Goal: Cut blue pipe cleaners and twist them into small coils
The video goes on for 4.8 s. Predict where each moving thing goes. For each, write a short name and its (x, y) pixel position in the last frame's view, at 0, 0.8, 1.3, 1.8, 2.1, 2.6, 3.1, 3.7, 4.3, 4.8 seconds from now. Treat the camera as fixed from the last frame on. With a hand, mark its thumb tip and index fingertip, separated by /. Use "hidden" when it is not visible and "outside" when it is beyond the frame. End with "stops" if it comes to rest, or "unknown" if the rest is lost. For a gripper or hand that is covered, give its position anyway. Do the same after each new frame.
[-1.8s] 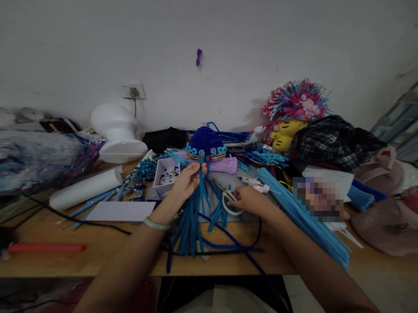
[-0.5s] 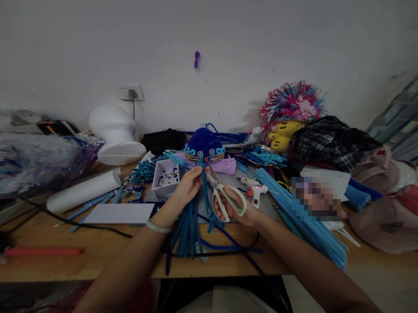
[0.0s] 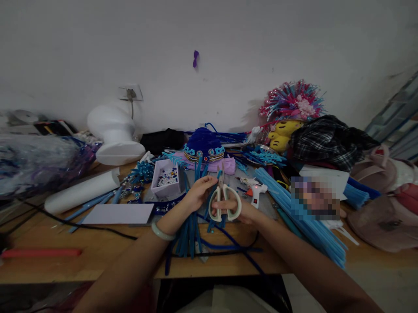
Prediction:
white-handled scissors: (223, 196) (227, 195) (229, 189) (258, 149) (259, 159) stops
right hand: (215, 202)/(213, 201) (216, 195)/(222, 201) (229, 178)/(222, 190) (250, 152)/(252, 155) (257, 159)/(262, 159) (294, 165)/(293, 169) (305, 173)/(305, 183) (308, 172)/(309, 183) (313, 173)/(311, 185) (311, 178)/(310, 184)

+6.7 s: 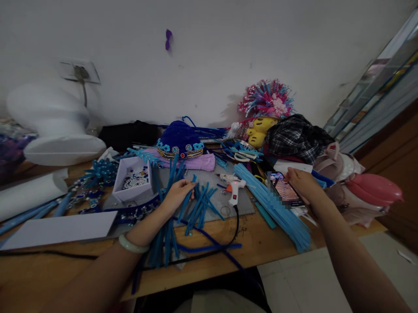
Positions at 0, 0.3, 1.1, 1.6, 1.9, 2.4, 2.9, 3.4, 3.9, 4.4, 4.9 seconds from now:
light blue pipe cleaner: (193, 182) (193, 181) (204, 186) (209, 184) (200, 184) (200, 185) (203, 184) (202, 185) (203, 184) (205, 183) (206, 179)
light blue pipe cleaner: (185, 203) (185, 202) (196, 182) (196, 201) hidden hidden hidden hidden hidden hidden hidden
left hand: (197, 183)/(191, 189) (197, 182)/(192, 182) (204, 187)/(193, 179) (205, 193)/(204, 192) (199, 185)/(207, 176) (198, 184)/(200, 184) (201, 187)/(203, 190) (201, 187)/(202, 192) (203, 190)/(203, 194) (205, 189)/(204, 193) (205, 186)/(206, 187)
right hand: (288, 170)/(285, 181) (288, 169)/(285, 179) (211, 189)/(210, 198) (216, 173)/(213, 177) (201, 187)/(200, 192) (203, 189)/(201, 187) (204, 185)/(203, 187) (203, 186)/(202, 188) (205, 183)/(204, 185) stops

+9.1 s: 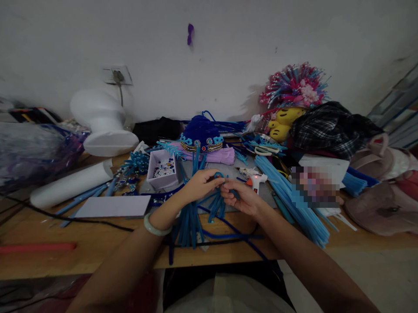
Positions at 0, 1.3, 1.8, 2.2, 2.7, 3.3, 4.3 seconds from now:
left hand: (224, 180)/(220, 186) (223, 176)/(218, 183) (222, 178)/(216, 185) (223, 175)/(219, 181) (223, 177)/(218, 183) (222, 178)/(217, 185) (217, 172)/(220, 171)
right hand: (224, 187)/(226, 187) (222, 181)/(222, 183) (221, 187)/(222, 191) (224, 178)/(223, 184) (223, 185)/(223, 189) stops

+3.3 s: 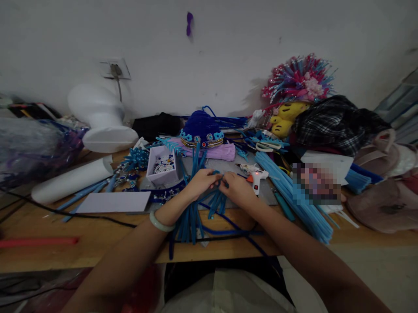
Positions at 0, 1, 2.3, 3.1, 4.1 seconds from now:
left hand: (223, 175)/(217, 182) (218, 168)/(221, 168) (222, 174)/(219, 169) (218, 167)/(217, 170) (223, 172)/(217, 175)

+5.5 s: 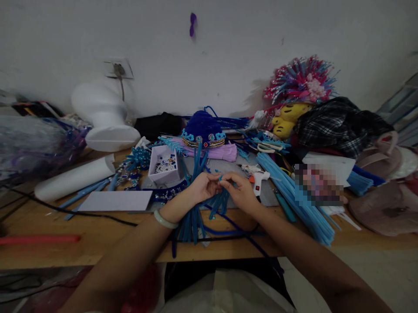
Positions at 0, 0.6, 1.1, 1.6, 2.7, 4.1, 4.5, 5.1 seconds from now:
left hand: (221, 178)/(220, 176) (216, 163)/(217, 168) (218, 172)/(218, 175) (218, 171)/(217, 173) (216, 161)/(216, 169) (219, 166)/(224, 163) (218, 167)/(221, 166) (222, 173)/(224, 168)
right hand: (221, 182)/(221, 185) (223, 177)/(221, 178) (225, 174)/(224, 177) (226, 176)/(226, 178) (222, 177)/(222, 177) (221, 177)/(220, 180) stops

